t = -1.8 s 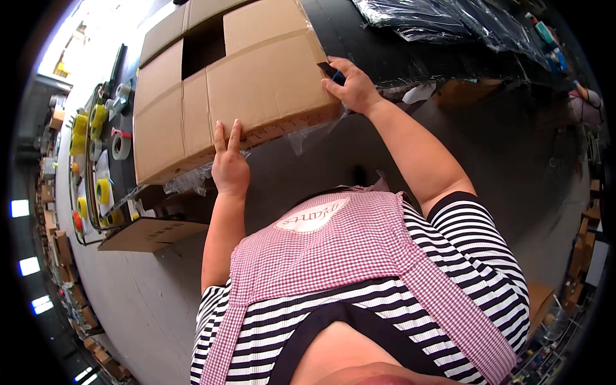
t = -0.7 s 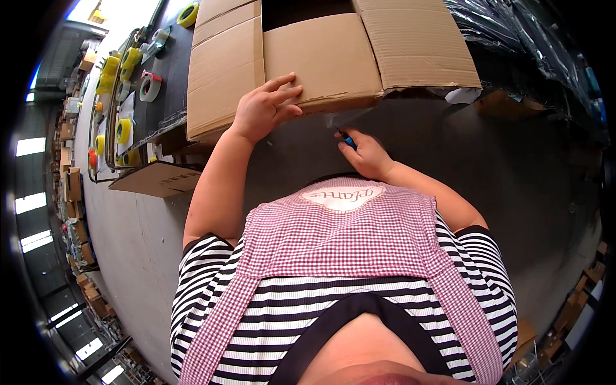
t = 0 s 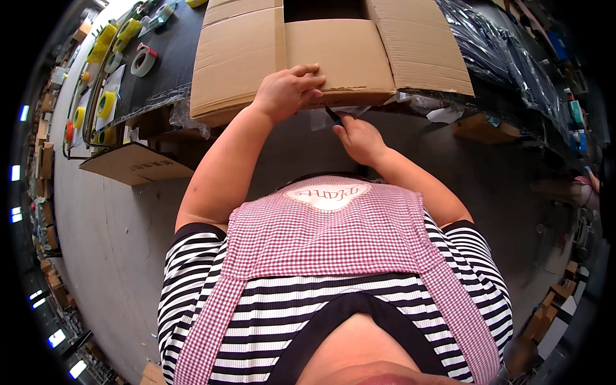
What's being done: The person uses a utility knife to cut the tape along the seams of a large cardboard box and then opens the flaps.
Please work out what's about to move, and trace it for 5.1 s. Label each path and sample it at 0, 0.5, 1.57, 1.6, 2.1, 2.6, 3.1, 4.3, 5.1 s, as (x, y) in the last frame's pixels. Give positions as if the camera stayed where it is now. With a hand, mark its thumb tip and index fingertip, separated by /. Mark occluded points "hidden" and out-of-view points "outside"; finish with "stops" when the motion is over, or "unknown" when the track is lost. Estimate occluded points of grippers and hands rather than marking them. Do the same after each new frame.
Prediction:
blue utility knife: (336, 119) (332, 136) (345, 148) (345, 152) (318, 122) (357, 117) (322, 121) (321, 136) (318, 152)
right hand: (335, 131)/(338, 118) (329, 123)/(324, 114) (339, 134)/(336, 131) (338, 138)/(335, 135) (315, 131)/(326, 125) (354, 125)/(360, 114) (323, 129)/(328, 118) (317, 124)/(314, 120) (312, 138)/(310, 138)

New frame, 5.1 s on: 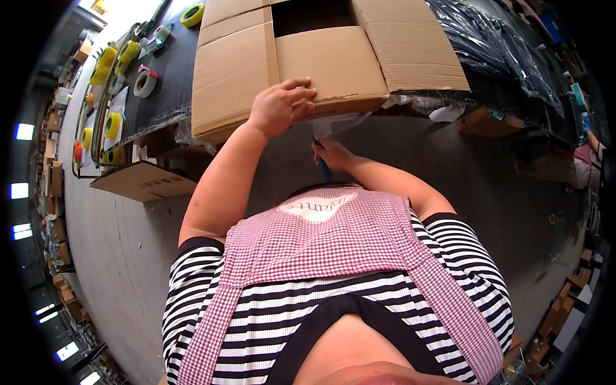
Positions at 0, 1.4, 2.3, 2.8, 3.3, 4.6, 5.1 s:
large cardboard box: (320, 53) (312, 65) (309, 62) (318, 57) stops
blue utility knife: (321, 162) (329, 115) (328, 131) (365, 80) stops
left hand: (311, 103)/(313, 93) (279, 112)/(290, 97) (286, 120)/(297, 107) (307, 115)/(305, 114) (306, 121)/(303, 121) (312, 119)/(310, 121) (310, 136)/(308, 136)
right hand: (314, 148)/(313, 148) (330, 118)/(335, 119) (329, 136)/(327, 132) (365, 53)/(347, 64) (362, 51)/(346, 66) stops

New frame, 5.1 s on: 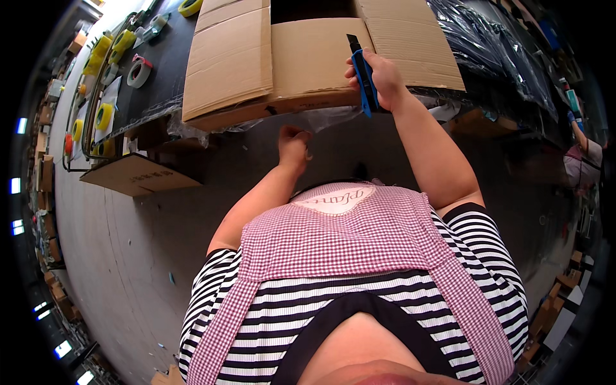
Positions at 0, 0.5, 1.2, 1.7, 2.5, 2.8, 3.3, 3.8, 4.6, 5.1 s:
blue utility knife: (363, 77) (337, 108) (339, 104) (370, 89) (362, 80) (361, 80) (346, 109) (346, 104) (343, 128) (372, 83)
left hand: (305, 130)/(303, 129) (306, 114)/(308, 116) (293, 106)/(298, 92) (313, 118)/(319, 111) (320, 112)/(316, 113) (310, 121)/(307, 121) (308, 129)/(307, 126) (303, 103)/(306, 93) (301, 108)/(309, 94) (325, 112)/(324, 109)
right hand: (365, 49)/(350, 63) (338, 111)/(337, 108) (339, 108)/(340, 104) (362, 65)/(346, 72) (364, 52)/(349, 65) (363, 51)/(347, 66) (351, 110)/(350, 115) (350, 106)/(347, 106) (344, 133)/(338, 128) (370, 57)/(353, 62)

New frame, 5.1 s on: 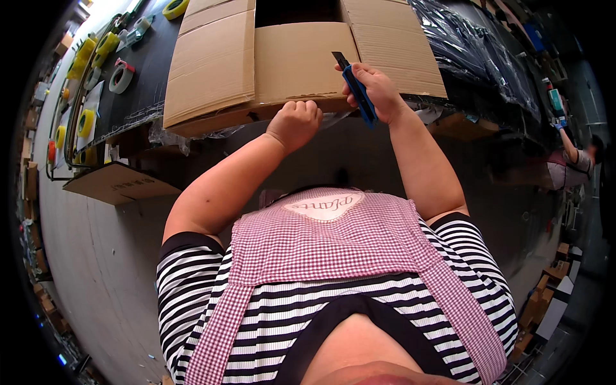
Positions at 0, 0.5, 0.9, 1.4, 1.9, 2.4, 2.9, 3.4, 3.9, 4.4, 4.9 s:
large cardboard box: (303, 53) (300, 54) (299, 43) (304, 37) (270, 26) (258, 34) (267, 39) (293, 36) (290, 35) (286, 39) (286, 38)
blue utility knife: (356, 90) (354, 88) (443, 117) (469, 79) (273, 63) (262, 71) (396, 26) (438, 68) (233, 134) (231, 127) (243, 142)
left hand: (308, 119)/(307, 116) (314, 156)/(312, 155) (234, 143)/(232, 141) (214, 121)/(224, 100) (163, 95)/(165, 89) (237, 120)/(231, 106) (173, 131)/(171, 122) (185, 89)/(183, 86) (200, 82)/(191, 65) (200, 82)/(202, 66) (201, 83)/(203, 69)
right hand: (355, 64)/(337, 69) (357, 60)/(338, 67) (446, 98)/(450, 102) (455, 71)/(458, 81) (269, 74)/(254, 39) (264, 81)/(253, 73) (382, 26)/(387, 31) (428, 62)/(426, 65) (229, 127)/(222, 126) (227, 122)/(227, 110) (240, 136)/(237, 130)

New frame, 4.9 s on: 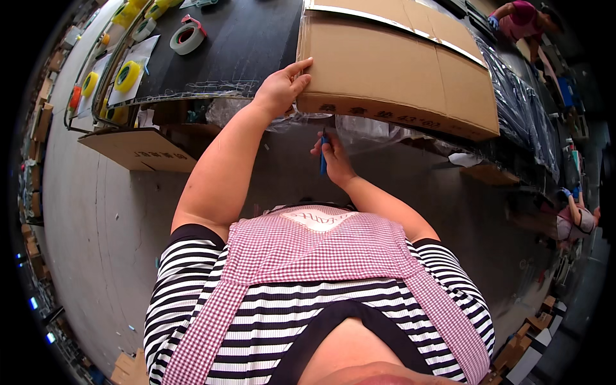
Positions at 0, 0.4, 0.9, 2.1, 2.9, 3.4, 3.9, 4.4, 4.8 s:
large cardboard box: (397, 65) (400, 67) (397, 68) (400, 63) (394, 66) (400, 68) (405, 69) (387, 79) (393, 80)
blue utility knife: (323, 150) (335, 134) (344, 138) (355, 156) (370, 152) (376, 149) (498, 144) (439, 186) (365, 149)
left hand: (309, 79)/(308, 63) (308, 78)/(308, 61) (306, 78)/(306, 61) (305, 76)/(305, 60) (297, 78)/(298, 62) (298, 76)/(299, 61) (298, 75)/(299, 61) (283, 86)/(287, 76) (371, 95)/(378, 94)
right hand: (322, 144)/(318, 136) (333, 127)/(331, 117) (343, 134)/(340, 123) (355, 148)/(351, 141) (372, 147)/(368, 139) (377, 143)/(373, 136) (502, 123)/(499, 127) (458, 168)/(450, 166) (365, 150)/(359, 146)

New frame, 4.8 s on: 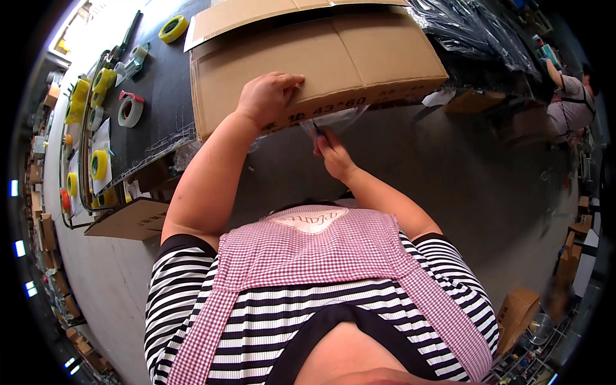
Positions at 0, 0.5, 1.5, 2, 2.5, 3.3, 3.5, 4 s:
blue utility knife: (319, 135) (318, 144) (335, 127) (334, 126) (336, 143) (335, 129) (342, 138) (344, 122)
right hand: (317, 136)/(312, 135) (316, 141)/(312, 143) (336, 131)/(326, 130) (335, 128)/(325, 126) (334, 139)/(328, 142) (335, 133)/(328, 133) (343, 139)/(335, 139) (346, 124)/(337, 124)

